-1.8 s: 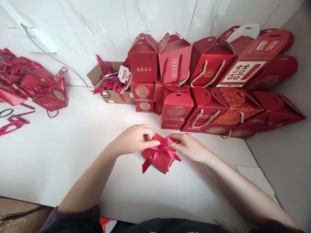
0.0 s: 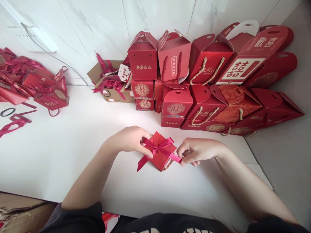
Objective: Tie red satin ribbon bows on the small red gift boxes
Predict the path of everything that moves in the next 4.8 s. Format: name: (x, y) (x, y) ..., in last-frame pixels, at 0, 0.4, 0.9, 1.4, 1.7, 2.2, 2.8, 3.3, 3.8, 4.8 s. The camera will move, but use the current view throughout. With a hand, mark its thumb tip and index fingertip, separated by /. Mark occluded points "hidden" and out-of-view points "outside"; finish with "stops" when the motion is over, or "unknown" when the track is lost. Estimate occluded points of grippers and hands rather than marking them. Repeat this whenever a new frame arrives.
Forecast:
small red gift box with ribbon bow: (159, 152) (162, 155) (161, 155) (161, 155) (162, 153) (161, 149) (164, 151) (163, 152) (165, 152) (168, 155)
left hand: (155, 159)/(145, 150) (157, 160)/(149, 151) (157, 160)/(143, 150) (157, 161)/(143, 150) (156, 148)/(153, 136) (151, 151)/(148, 161) (151, 154)/(148, 164) (151, 159)/(149, 167) unknown
right hand: (185, 166)/(188, 165) (177, 137)/(174, 139) (172, 150)/(178, 155) (173, 149)/(177, 156) (172, 149)/(177, 155) (172, 146)/(178, 153) (170, 136)/(174, 145) (170, 137)/(173, 145) (175, 129)/(177, 143) (171, 142)/(173, 147)

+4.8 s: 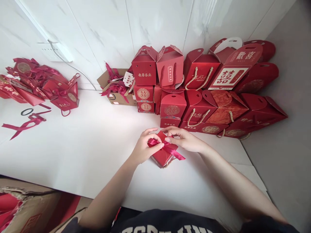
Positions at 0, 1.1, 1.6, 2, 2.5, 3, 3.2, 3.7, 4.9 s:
small red gift box with ribbon bow: (163, 150) (153, 142) (134, 131) (78, 99) stops
left hand: (162, 143)/(161, 144) (156, 155)/(135, 133) (136, 141)/(125, 126) (98, 122)/(73, 120) (141, 119)/(134, 108) (141, 121)/(136, 113) (142, 120)/(136, 113) (140, 119)/(135, 114) (110, 88)/(110, 90)

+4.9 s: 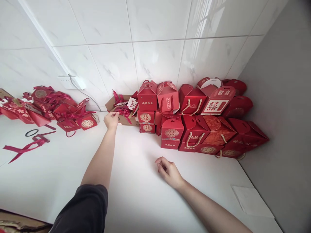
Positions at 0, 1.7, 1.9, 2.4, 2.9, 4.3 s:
red satin ribbon: hidden (176, 151) (176, 155) (176, 167) (179, 163) (162, 150)
red satin ribbon: hidden (124, 126) (117, 138) stops
left hand: (118, 112)/(118, 113) (133, 126)/(131, 128) (175, 148)/(181, 142) (179, 161)/(175, 164) (180, 175)/(179, 176) (166, 142)/(171, 131)
right hand: (159, 165)/(157, 165) (185, 146)/(193, 157) (179, 154)/(183, 159) (180, 151)/(178, 151) (182, 150)/(181, 149) (166, 159)/(166, 168)

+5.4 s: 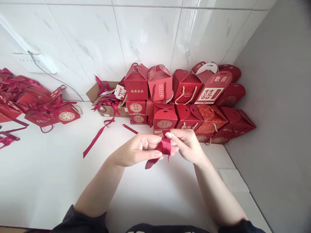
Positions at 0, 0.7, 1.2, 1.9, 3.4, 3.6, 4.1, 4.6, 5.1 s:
red satin ribbon: (164, 147) (165, 142) (169, 152) (168, 161) (165, 139) (166, 144) (167, 135) (166, 162) (201, 155)
left hand: (164, 154)/(173, 150) (159, 143)/(169, 137) (167, 162)/(181, 159) (179, 175)/(175, 181) (165, 144)/(172, 136) (170, 154)/(175, 134) (150, 127)/(153, 135) (169, 147)/(165, 133) (164, 124)/(161, 105)
right hand: (168, 135)/(171, 149) (168, 163)/(160, 174) (172, 138)/(162, 140) (175, 134)/(165, 135) (177, 134)/(170, 142) (173, 135)/(165, 140) (181, 144)/(169, 135) (166, 152)/(153, 146) (213, 146)/(201, 142)

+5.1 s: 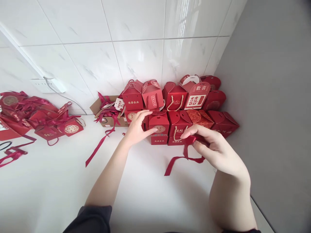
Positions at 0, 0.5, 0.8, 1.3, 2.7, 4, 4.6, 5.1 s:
small red gift box with red cord handle: (159, 124) (160, 126) (158, 126) (147, 149) (152, 158) (153, 160) (152, 156) (152, 156)
red satin ribbon: (185, 151) (214, 169) (210, 160) (183, 167) (167, 166) (189, 168) (174, 159) (176, 160)
left hand: (157, 129)/(154, 113) (162, 130)/(159, 112) (158, 133)/(156, 115) (152, 158)/(139, 146) (140, 159)/(145, 157) (155, 170)/(153, 146) (157, 165)/(164, 160) (163, 170)/(167, 164)
right hand: (195, 143)/(184, 140) (205, 126)/(205, 138) (211, 132)/(199, 120) (190, 152)/(186, 160) (168, 163)/(165, 160) (166, 166)/(158, 161) (172, 156)/(164, 156) (174, 160)/(166, 158)

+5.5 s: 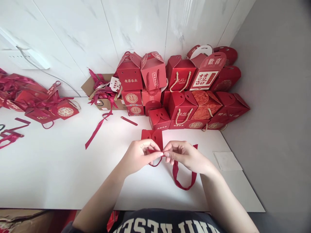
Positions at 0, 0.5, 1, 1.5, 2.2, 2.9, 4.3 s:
small red gift box with red cord handle: (152, 139) (154, 143) (153, 143) (149, 142) (152, 144) (148, 148) (147, 148)
red satin ribbon: (182, 183) (182, 179) (180, 177) (172, 159) (171, 165) (168, 170) (168, 172)
left hand: (161, 152)/(159, 152) (150, 141)/(152, 139) (153, 141)/(157, 138) (138, 131)/(141, 135) (151, 148)/(148, 129) (140, 137)/(144, 127) (141, 133)/(143, 134)
right hand: (165, 153)/(165, 157) (163, 138)/(170, 147) (161, 138)/(167, 146) (163, 129)/(162, 131) (152, 132)/(151, 127) (150, 139)/(148, 136) (148, 137)/(148, 136)

